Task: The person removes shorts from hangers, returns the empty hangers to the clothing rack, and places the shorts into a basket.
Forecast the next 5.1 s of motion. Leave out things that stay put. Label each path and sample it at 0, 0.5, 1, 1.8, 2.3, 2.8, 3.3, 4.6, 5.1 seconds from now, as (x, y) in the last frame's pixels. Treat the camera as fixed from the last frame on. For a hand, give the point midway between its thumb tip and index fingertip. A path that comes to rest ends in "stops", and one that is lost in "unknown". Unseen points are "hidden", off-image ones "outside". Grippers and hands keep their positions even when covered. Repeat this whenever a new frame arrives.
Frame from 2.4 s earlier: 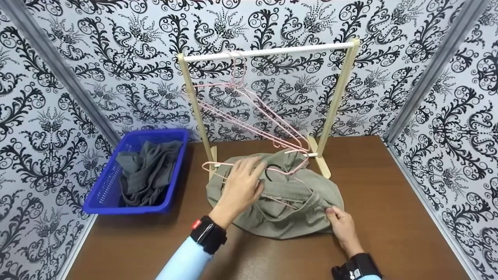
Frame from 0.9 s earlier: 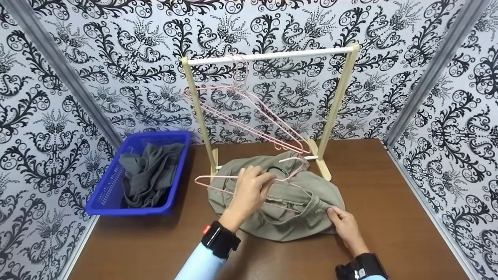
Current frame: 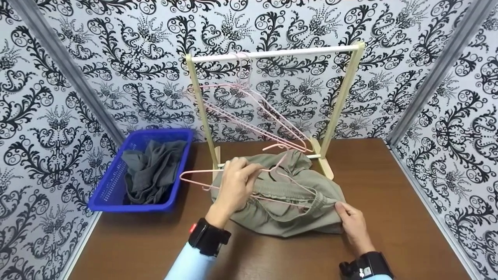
pink plastic hanger: (271, 171) (269, 169) (265, 168) (260, 166) (259, 165) (259, 164) (263, 165) (278, 169) (276, 169)
left hand: (264, 171) (259, 169) (257, 168) (252, 166) (251, 166) (250, 165) (255, 165) (271, 169) (268, 167)

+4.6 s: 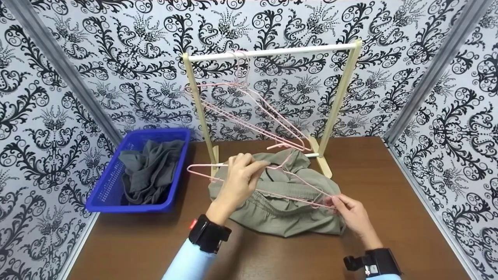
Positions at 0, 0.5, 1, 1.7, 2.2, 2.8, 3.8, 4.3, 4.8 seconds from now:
pink plastic hanger: (276, 168) (274, 168) (273, 168) (281, 152) (282, 146) (283, 139) (281, 116) (279, 104) (270, 95)
left hand: (269, 168) (267, 166) (258, 164) (252, 165) (251, 163) (249, 164) (245, 163) stops
right hand: (331, 202) (333, 204) (334, 203) (340, 198) (341, 194) (343, 188) (347, 175) (345, 164) (340, 152)

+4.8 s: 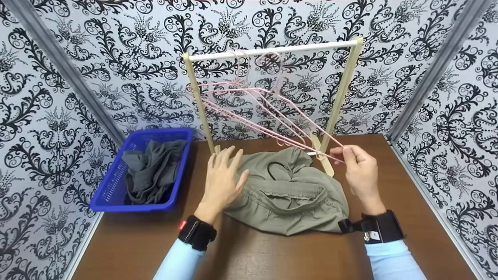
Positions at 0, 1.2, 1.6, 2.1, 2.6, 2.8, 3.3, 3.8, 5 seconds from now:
pink plastic hanger: (271, 93) (246, 85) (239, 85) (234, 84) stops
left hand: (246, 162) (247, 161) (246, 162) (246, 163) (245, 163) (245, 163) (245, 164) (247, 167) (252, 174)
right hand: (342, 151) (316, 137) (308, 135) (300, 134) (296, 136) (295, 137) (296, 144) (305, 150) (314, 168)

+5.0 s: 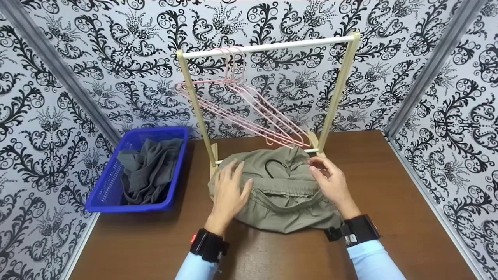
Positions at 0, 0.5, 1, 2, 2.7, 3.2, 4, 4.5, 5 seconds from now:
olive green shorts: (276, 191) (276, 191) (276, 191) (276, 191) (276, 189) (275, 189) (272, 190) (265, 192) (260, 194)
left hand: (249, 172) (255, 178) (267, 185) (287, 199) (289, 200) (290, 198) (286, 205) (271, 206) (263, 201)
right hand: (312, 166) (317, 173) (321, 174) (321, 176) (317, 179) (315, 181) (314, 182) (311, 185) (309, 187)

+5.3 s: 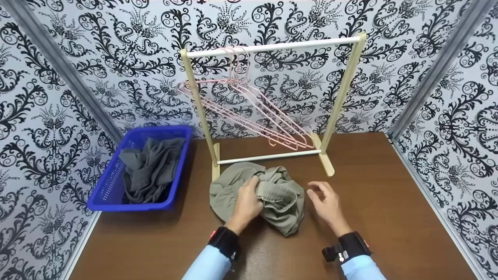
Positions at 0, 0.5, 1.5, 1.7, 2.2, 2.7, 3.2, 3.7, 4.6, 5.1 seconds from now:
olive green shorts: (259, 195) (256, 191) (250, 173) (244, 169) (228, 161) (206, 154) (184, 149) (166, 149) (154, 154) (156, 156)
left hand: (260, 194) (252, 186) (232, 170) (226, 166) (208, 159) (185, 154) (165, 150) (147, 149) (138, 160) (147, 172)
right hand: (310, 190) (306, 190) (302, 190) (302, 190) (301, 186) (299, 182) stops

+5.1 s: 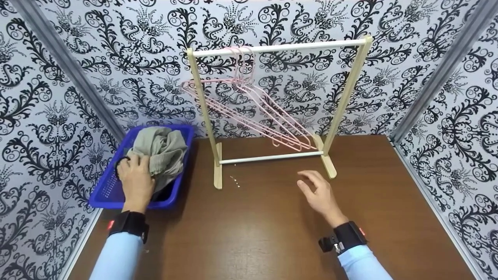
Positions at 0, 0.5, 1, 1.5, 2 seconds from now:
left hand: (149, 170) (156, 178) (159, 184) (163, 178) (152, 164)

